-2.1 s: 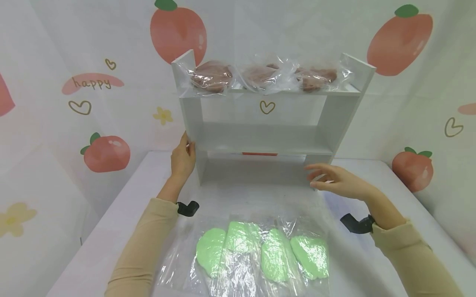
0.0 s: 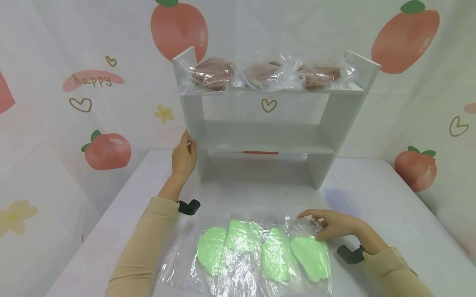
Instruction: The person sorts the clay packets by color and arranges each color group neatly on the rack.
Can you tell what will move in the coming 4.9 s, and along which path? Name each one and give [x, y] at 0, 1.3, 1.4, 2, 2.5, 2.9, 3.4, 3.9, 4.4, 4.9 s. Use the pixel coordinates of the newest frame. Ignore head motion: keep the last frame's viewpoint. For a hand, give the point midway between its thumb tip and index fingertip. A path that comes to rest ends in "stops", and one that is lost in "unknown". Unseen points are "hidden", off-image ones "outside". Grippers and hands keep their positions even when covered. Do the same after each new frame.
green clay packet, tapered: [311, 257] [293, 233] [292, 231] [282, 217] [274, 206] [268, 195] [261, 185] [247, 168] [236, 152] [229, 143]
right hand: [306, 230] [296, 208] [296, 206] [292, 200] [287, 195] [282, 189] [273, 174] [258, 153] [246, 134] [240, 125]

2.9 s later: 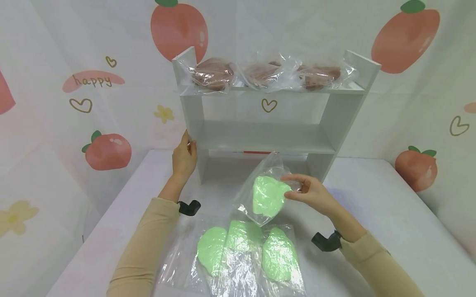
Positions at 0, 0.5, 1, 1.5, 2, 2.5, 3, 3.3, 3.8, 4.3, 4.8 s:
green clay packet, tapered: [269, 196] [261, 185] [247, 168] [236, 152] [229, 143] [219, 137] stops
right hand: [282, 189] [273, 175] [258, 153] [246, 134] [240, 125] [230, 127] [218, 136] [220, 136] [228, 141] [240, 161] [257, 182]

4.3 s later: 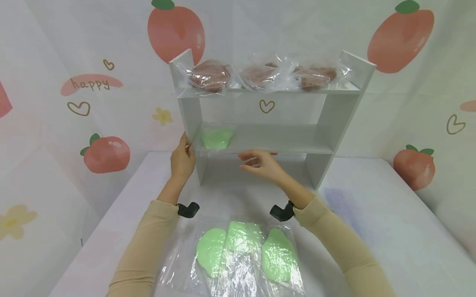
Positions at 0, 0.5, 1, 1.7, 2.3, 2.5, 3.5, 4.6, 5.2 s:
green clay packet, oval: [279, 256] [279, 256] [279, 256] [279, 256] [279, 256] [277, 255] [277, 257] [276, 236] [275, 227]
right hand: [238, 162] [256, 182] [271, 196] [284, 221] [283, 235] [281, 238] [280, 240] [281, 221] [279, 219]

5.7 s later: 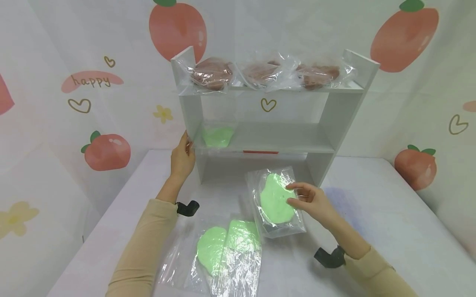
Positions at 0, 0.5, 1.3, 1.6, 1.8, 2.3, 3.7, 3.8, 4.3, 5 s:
green clay packet, oval: [277, 200] [278, 185] [277, 163] [274, 153] [272, 148] [262, 141] [251, 132] stops
right hand: [285, 197] [287, 184] [288, 158] [287, 149] [283, 145] [272, 139] [257, 134] [256, 134] [258, 132] [263, 151]

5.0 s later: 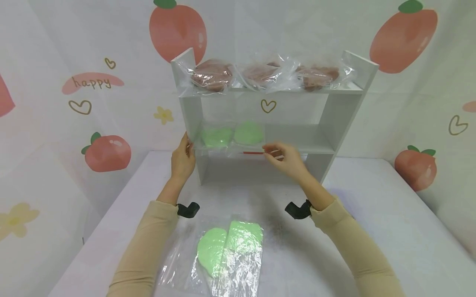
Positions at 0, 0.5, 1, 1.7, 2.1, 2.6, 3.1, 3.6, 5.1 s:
green clay packet, squarish: [245, 238] [245, 238] [245, 238] [245, 238] [245, 239] [244, 238] [244, 234] [251, 221] [277, 182]
right hand: [263, 151] [263, 179] [262, 209] [257, 227] [252, 231] [250, 234] [251, 233] [258, 208] [289, 179]

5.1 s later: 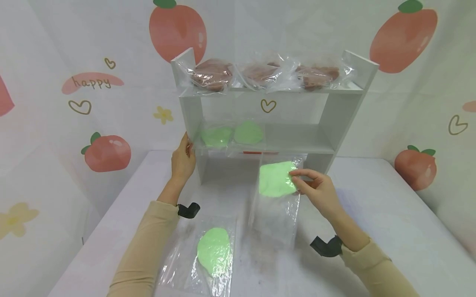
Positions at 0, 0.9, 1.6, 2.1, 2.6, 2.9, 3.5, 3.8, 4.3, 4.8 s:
green clay packet, squarish: [277, 181] [300, 155] [294, 138] [283, 135] [280, 132] stops
right hand: [289, 179] [316, 152] [305, 133] [293, 130] [289, 132] [289, 131] [291, 131] [291, 139] [278, 162] [254, 194]

